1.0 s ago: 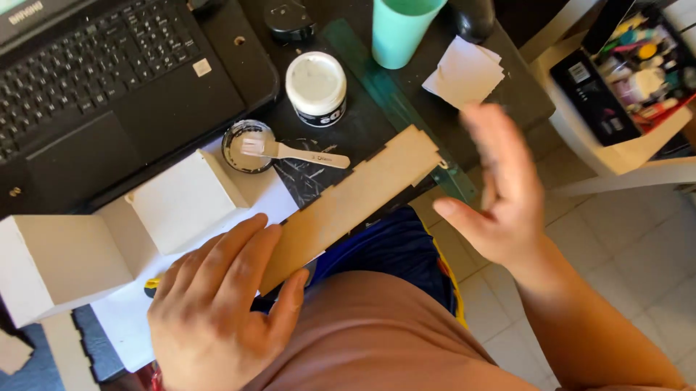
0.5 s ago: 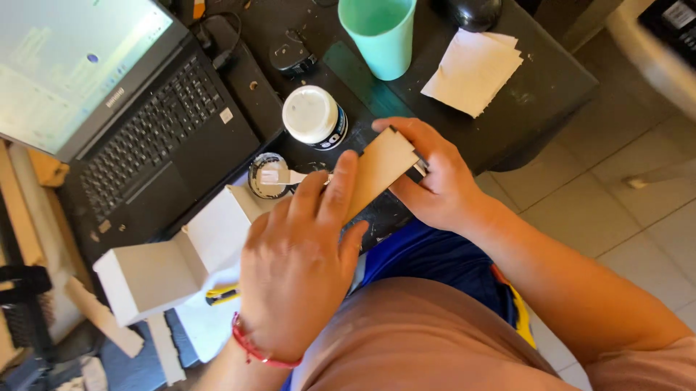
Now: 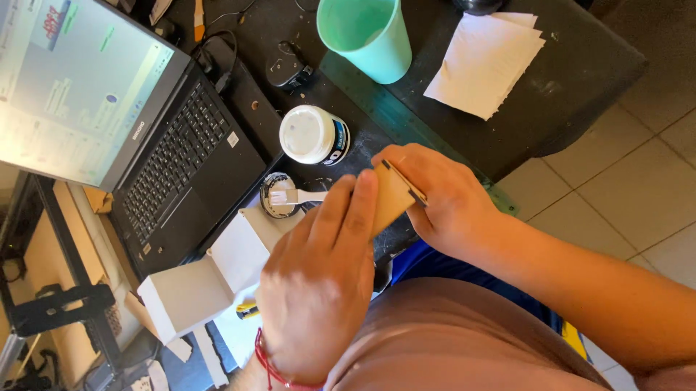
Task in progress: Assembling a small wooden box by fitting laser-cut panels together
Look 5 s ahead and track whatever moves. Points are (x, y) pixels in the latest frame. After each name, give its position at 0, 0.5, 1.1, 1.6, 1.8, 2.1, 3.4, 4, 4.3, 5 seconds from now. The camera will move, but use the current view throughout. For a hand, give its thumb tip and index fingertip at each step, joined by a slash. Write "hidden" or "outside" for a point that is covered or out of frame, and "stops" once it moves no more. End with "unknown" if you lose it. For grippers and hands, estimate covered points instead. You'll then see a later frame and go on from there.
partly assembled wooden box: (381, 206) (383, 208) (362, 208) (311, 320) outside outside (292, 321) outside outside outside
left hand: (356, 228)/(365, 177) (349, 231)/(364, 181) (343, 217)/(348, 166) (232, 290)/(198, 218) (267, 369)/(225, 343) (211, 381)/(215, 353) outside/(268, 372) outside outside outside
right hand: (401, 187)/(377, 163) (403, 189)/(379, 159) (383, 182)/(364, 133) (412, 330)/(388, 161) (348, 331)/(326, 256) (277, 381)/(268, 327) outside/(292, 383) (278, 376)/(297, 382) (282, 387)/(320, 386) outside/(260, 373)

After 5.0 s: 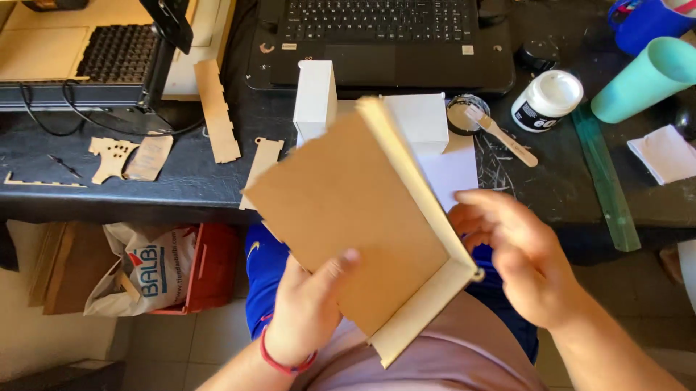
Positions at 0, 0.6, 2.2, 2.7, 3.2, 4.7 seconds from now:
partly assembled wooden box: (359, 228) (382, 239) (380, 310) (357, 329) (373, 350) (482, 206)
left hand: (352, 256)/(352, 222) (354, 247)/(368, 233) unknown
right hand: (493, 259)/(452, 201) (487, 257)/(470, 214) (543, 254)/(486, 226) (532, 258)/(479, 246) (527, 285)/(462, 268) (554, 201)/(563, 171)

